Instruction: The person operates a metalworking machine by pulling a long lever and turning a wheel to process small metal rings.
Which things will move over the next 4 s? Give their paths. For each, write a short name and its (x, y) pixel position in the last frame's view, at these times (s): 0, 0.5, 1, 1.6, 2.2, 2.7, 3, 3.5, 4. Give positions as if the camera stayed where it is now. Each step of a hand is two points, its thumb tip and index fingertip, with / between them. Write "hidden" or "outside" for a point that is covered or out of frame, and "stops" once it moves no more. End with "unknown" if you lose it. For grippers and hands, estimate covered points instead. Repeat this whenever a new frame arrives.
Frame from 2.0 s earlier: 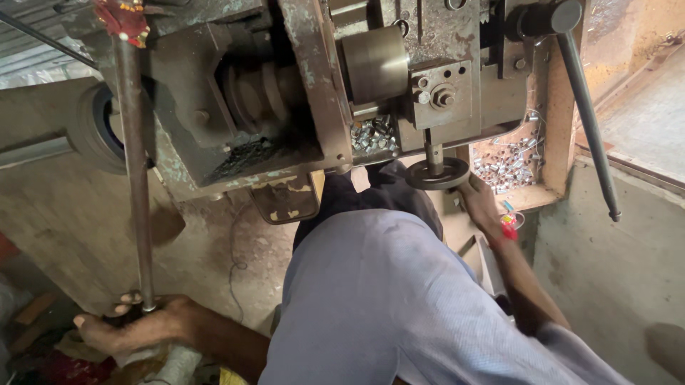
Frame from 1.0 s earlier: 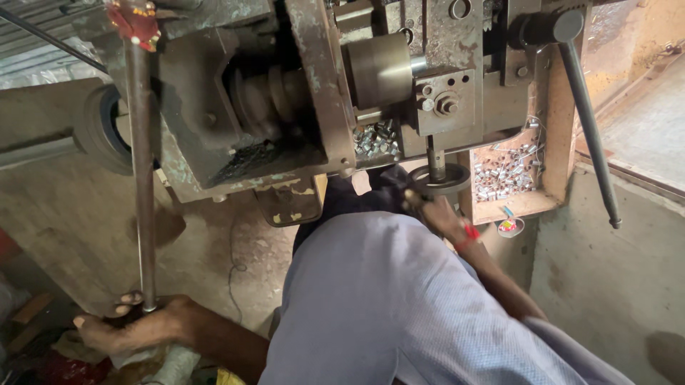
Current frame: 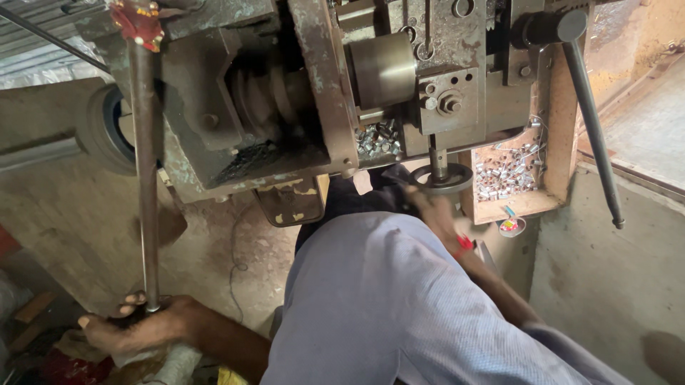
left hand: (75, 323)/(71, 301) (85, 324)/(70, 322) (95, 302)/(58, 307) (84, 319)/(87, 307) (115, 297)/(80, 317) (84, 320)/(89, 311) (131, 298)/(86, 317) (94, 304)/(71, 302) (108, 298)/(76, 313)
right hand: (413, 186)/(416, 181) (418, 189)/(417, 188) (446, 188)/(436, 181) (476, 169)/(448, 169) (460, 177)/(442, 182) (439, 195)/(431, 199) (432, 180)/(424, 177) (424, 181)/(422, 177) (484, 165)/(453, 165)

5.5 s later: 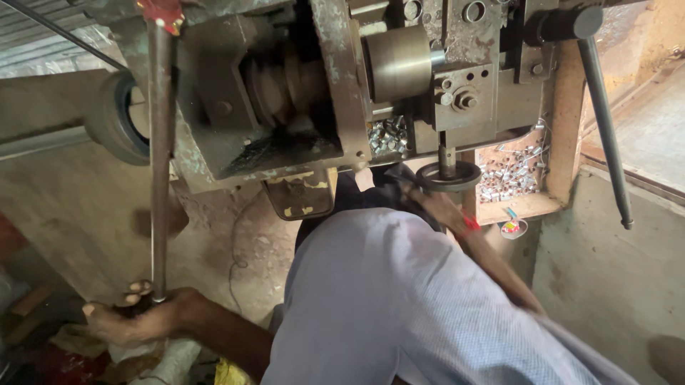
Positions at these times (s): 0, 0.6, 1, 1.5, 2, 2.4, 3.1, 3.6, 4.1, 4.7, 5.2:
long steel lever with red cloth: (161, 164) (152, 166) (154, 165) (156, 163) (162, 169) (159, 168) (155, 165) (158, 164) (151, 165) (144, 166) (158, 165)
left hand: (114, 289)/(77, 310) (105, 289)/(64, 304) (108, 288)/(68, 305) (116, 283)/(76, 303) (122, 304)/(99, 299) (80, 319)/(84, 300) (120, 286)/(78, 304) (92, 304)/(72, 297) (72, 319)/(72, 302) (63, 320)/(80, 308) (131, 296)/(96, 304)
right hand: (421, 194)/(417, 201) (470, 174)/(450, 171) (494, 166)/(461, 176) (427, 178)/(428, 172) (439, 183)/(430, 176) (450, 189)/(442, 188) (492, 167)/(458, 174) (491, 169)/(460, 171) (415, 184)/(416, 181) (438, 183)/(437, 171) (430, 178)/(427, 172)

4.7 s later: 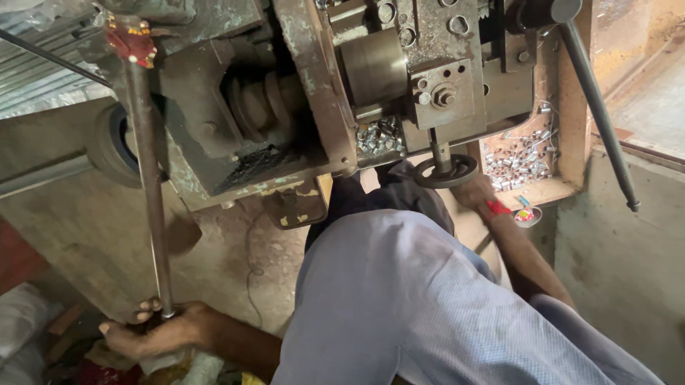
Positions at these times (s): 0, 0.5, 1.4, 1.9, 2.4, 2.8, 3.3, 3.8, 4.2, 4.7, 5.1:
left hand: (86, 334)/(101, 322) (145, 309)/(113, 317) (88, 341)/(93, 322) (85, 337)/(89, 314) (116, 307)/(74, 318) (91, 334)/(100, 316) (132, 302)/(99, 327) (81, 336)/(93, 311) (89, 334)/(101, 313) (117, 304)/(82, 317) (101, 321)/(74, 316)
right hand: (443, 178)/(442, 166) (434, 174)/(431, 168) (469, 170)/(452, 169) (493, 160)/(466, 182) (422, 182)/(423, 177) (437, 194)/(430, 198) (428, 190)/(423, 186) (457, 174)/(446, 172) (492, 158)/(465, 186) (438, 184)/(436, 182) (444, 192)/(438, 196)

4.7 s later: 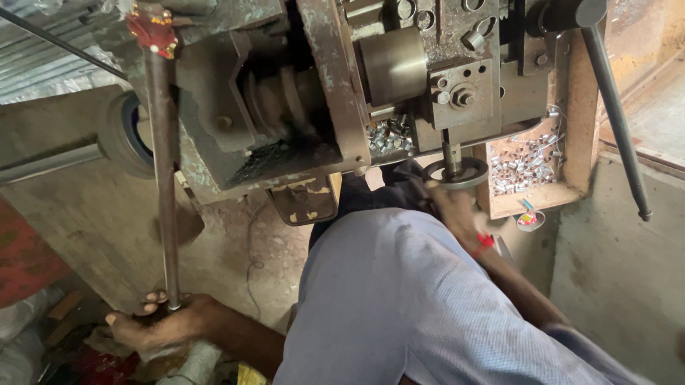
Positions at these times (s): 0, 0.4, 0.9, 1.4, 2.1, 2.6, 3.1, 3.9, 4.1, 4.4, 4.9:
left hand: (118, 297)/(82, 310) (101, 314)/(73, 308) (99, 323)/(106, 308) (89, 329)/(92, 311) (111, 298)/(76, 305) (91, 321)/(103, 305) (139, 297)/(101, 310) (92, 318)/(111, 306) (103, 301)/(88, 302) (125, 290)/(88, 309) (114, 293)/(80, 303)
right hand: (443, 183)/(441, 181) (448, 191)/(442, 195) (434, 190)/(425, 184) (455, 176)/(446, 176) (490, 161)/(470, 184) (471, 182)/(461, 185) (439, 179)/(431, 171) (490, 165)/(461, 161) (499, 162)/(465, 169) (493, 163)/(469, 185) (461, 184)/(454, 186)

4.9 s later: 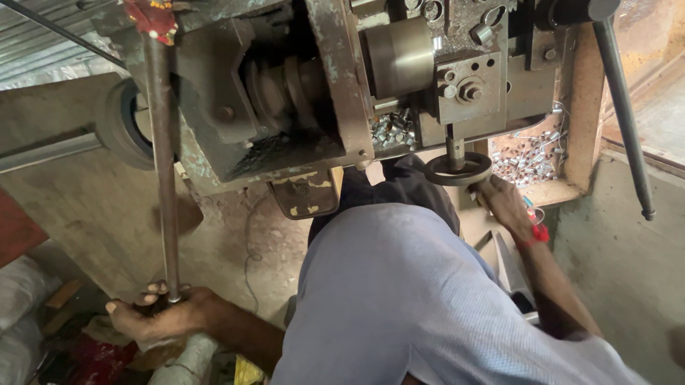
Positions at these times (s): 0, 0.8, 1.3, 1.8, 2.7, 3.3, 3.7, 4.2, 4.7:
left hand: (119, 287)/(85, 296) (127, 296)/(106, 302) (142, 286)/(107, 304) (134, 283)/(97, 301) (160, 283)/(126, 307) (134, 285)/(101, 301) (130, 285)/(96, 302) (143, 282)/(107, 306) (135, 285)/(103, 297)
right hand: (467, 184)/(460, 186) (465, 170)/(459, 167) (504, 162)/(470, 162) (501, 164)/(472, 183) (452, 171)/(444, 165) (440, 189)/(437, 188) (506, 162)/(473, 161) (463, 179)/(458, 175) (455, 194)/(444, 193)

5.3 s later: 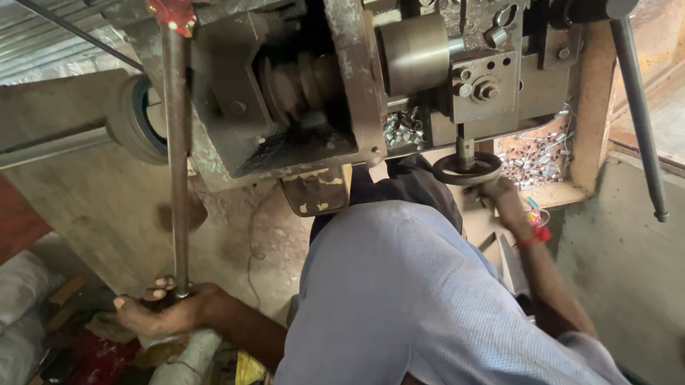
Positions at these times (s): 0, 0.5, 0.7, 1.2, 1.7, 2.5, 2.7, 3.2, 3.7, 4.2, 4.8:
left hand: (150, 284)/(115, 300) (140, 284)/(102, 296) (135, 285)/(101, 293) (137, 282)/(104, 294) (114, 311)/(104, 308) (146, 284)/(114, 300) (142, 284)/(109, 300) (149, 285)/(116, 297) (143, 294)/(119, 293) (158, 288)/(122, 302) (132, 291)/(100, 297)
right hand: (472, 180)/(462, 172) (501, 166)/(472, 168) (513, 162)/(478, 164) (461, 178)/(459, 175) (453, 194)/(445, 195) (443, 178)/(441, 175) (481, 171)/(462, 175) (518, 162)/(479, 172) (436, 179)/(443, 178) (441, 179)/(437, 181) (464, 175)/(462, 167)

